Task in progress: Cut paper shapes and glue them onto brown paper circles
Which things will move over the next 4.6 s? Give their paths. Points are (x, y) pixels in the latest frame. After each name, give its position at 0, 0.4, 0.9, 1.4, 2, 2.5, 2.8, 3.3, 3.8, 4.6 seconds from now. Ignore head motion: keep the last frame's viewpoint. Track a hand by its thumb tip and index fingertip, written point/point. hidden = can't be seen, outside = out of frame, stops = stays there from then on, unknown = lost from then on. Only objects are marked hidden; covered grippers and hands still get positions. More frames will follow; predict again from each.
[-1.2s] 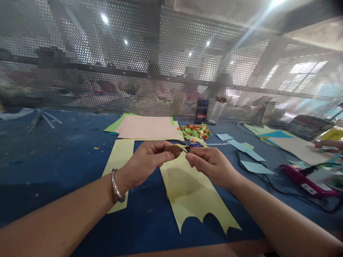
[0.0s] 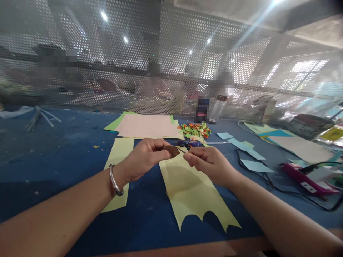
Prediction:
yellow paper sheet with scalloped edge: (191, 189) (191, 189) (191, 189) (191, 189) (186, 159) (168, 138) (152, 131) (154, 135) stops
small brown paper circle: (172, 151) (170, 152) (170, 155) (157, 164) (157, 164) (157, 164) (157, 164) (157, 163) (146, 154) hidden
small yellow paper circle: (180, 149) hidden hidden hidden hidden hidden hidden hidden (160, 161) (160, 161)
pink paper circle: hidden hidden hidden hidden (177, 196) (177, 196) (177, 196) (177, 196) (177, 196) (176, 166)
small dark-handled scissors: (186, 151) (185, 152) (186, 151) (191, 143) (195, 141) (199, 143) (192, 147) (187, 162) stops
pointed yellow paper scrap: hidden hidden (149, 147) (146, 170) (146, 170) (146, 170) (146, 170) (146, 170) (146, 170) hidden
left hand: (174, 156)/(179, 154) (172, 156)/(178, 156) (171, 159)/(175, 158) (162, 159)/(161, 151) (162, 138)/(159, 138) (143, 127)/(139, 126) (131, 130)/(125, 124) (159, 169)/(157, 159) (150, 155)/(150, 149) (180, 163)/(178, 158)
right hand: (184, 155)/(198, 168) (183, 156)/(194, 169) (183, 154)/(194, 167) (190, 146)/(201, 157) (192, 144)/(203, 153) (192, 146)/(198, 148) (189, 152)/(195, 155) (186, 168)/(191, 167) (187, 166)/(193, 164) (190, 163)/(195, 160)

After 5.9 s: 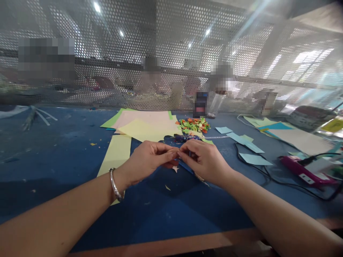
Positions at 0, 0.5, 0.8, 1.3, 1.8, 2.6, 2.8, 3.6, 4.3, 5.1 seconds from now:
left hand: (181, 153)/(183, 155) (178, 150)/(180, 156) (180, 149)/(179, 155) (179, 155)/(172, 161) (177, 162)/(177, 147) (174, 159)/(177, 149) (175, 157)/(176, 148) (179, 155)/(173, 142) (178, 154)/(170, 147) (179, 154)/(172, 156)

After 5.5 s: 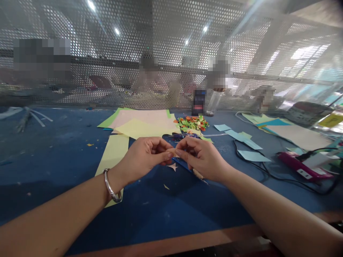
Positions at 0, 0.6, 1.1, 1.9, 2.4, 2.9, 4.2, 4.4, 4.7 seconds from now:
left hand: (178, 154)/(174, 151) (178, 155)/(177, 154) (174, 149)/(171, 147) (162, 158)/(165, 156) (174, 163)/(175, 163) (173, 150)/(169, 150) (178, 155)/(176, 154) (178, 152)/(176, 155) (178, 152)/(176, 156)
right hand: (177, 152)/(178, 156) (180, 157)/(180, 159) (180, 149)/(180, 151) (182, 156)/(185, 158) (178, 158)/(180, 162) (175, 160)/(171, 157) (179, 152)/(178, 154) stops

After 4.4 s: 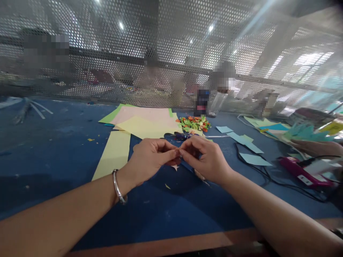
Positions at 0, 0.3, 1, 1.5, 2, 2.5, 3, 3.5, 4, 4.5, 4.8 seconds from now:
pink paper circle: (178, 151) (179, 150) (179, 153) (178, 156) (178, 157) (178, 156) (177, 155) (177, 154) (177, 156) (178, 157) (173, 170)
left hand: (184, 152)/(180, 155) (183, 152)/(180, 155) (186, 159)/(181, 165) (185, 161)/(180, 167) (185, 163)/(180, 169) (183, 161)/(177, 155) (183, 155)/(175, 154) (183, 156)/(178, 156) (184, 159)/(178, 168) (178, 153)/(174, 165) (159, 156)/(158, 152)
right hand: (183, 152)/(183, 155) (183, 152)/(182, 153) (183, 154)/(183, 156) (180, 156)/(182, 158) (180, 154)/(183, 158) (181, 154)/(183, 156) (182, 153)/(182, 155) (181, 154)/(181, 157) (182, 155)/(182, 157) (182, 154)/(184, 157) (174, 168)/(181, 170)

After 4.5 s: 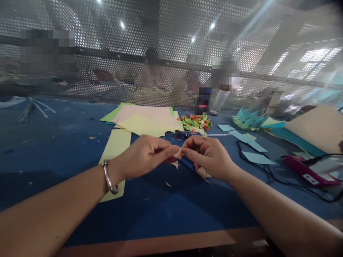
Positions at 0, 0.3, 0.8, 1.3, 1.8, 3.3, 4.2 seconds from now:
small yellow paper circle: hidden hidden (154, 152) (154, 151) (167, 149) (173, 149) (173, 148)
pink paper circle: (178, 153) (173, 167) (171, 172) (171, 173) stops
left hand: (177, 150)/(173, 162) (159, 154)/(158, 150) (158, 156)/(155, 149) (159, 155)/(156, 150) (178, 155)/(173, 148) (180, 154)/(181, 148) (177, 153)/(175, 149)
right hand: (182, 151)/(184, 154) (174, 165)/(181, 167) (175, 169)/(178, 171) (177, 169)/(175, 171) (181, 158)/(174, 153) (181, 153)/(182, 154) (181, 152)/(181, 153)

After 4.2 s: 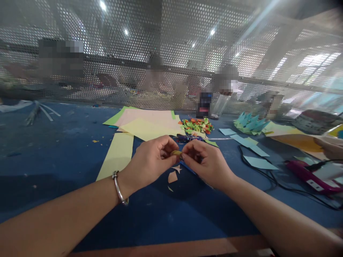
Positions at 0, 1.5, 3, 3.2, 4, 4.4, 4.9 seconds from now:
small yellow paper circle: (176, 153) (180, 151) (168, 141) (167, 138) (163, 136) (166, 136) (163, 134)
left hand: (181, 157)/(179, 153) (176, 153)/(176, 151) (164, 144)/(164, 145) (163, 141)/(162, 142) (160, 138)/(161, 140) (162, 138)/(163, 139) (161, 136)/(161, 137)

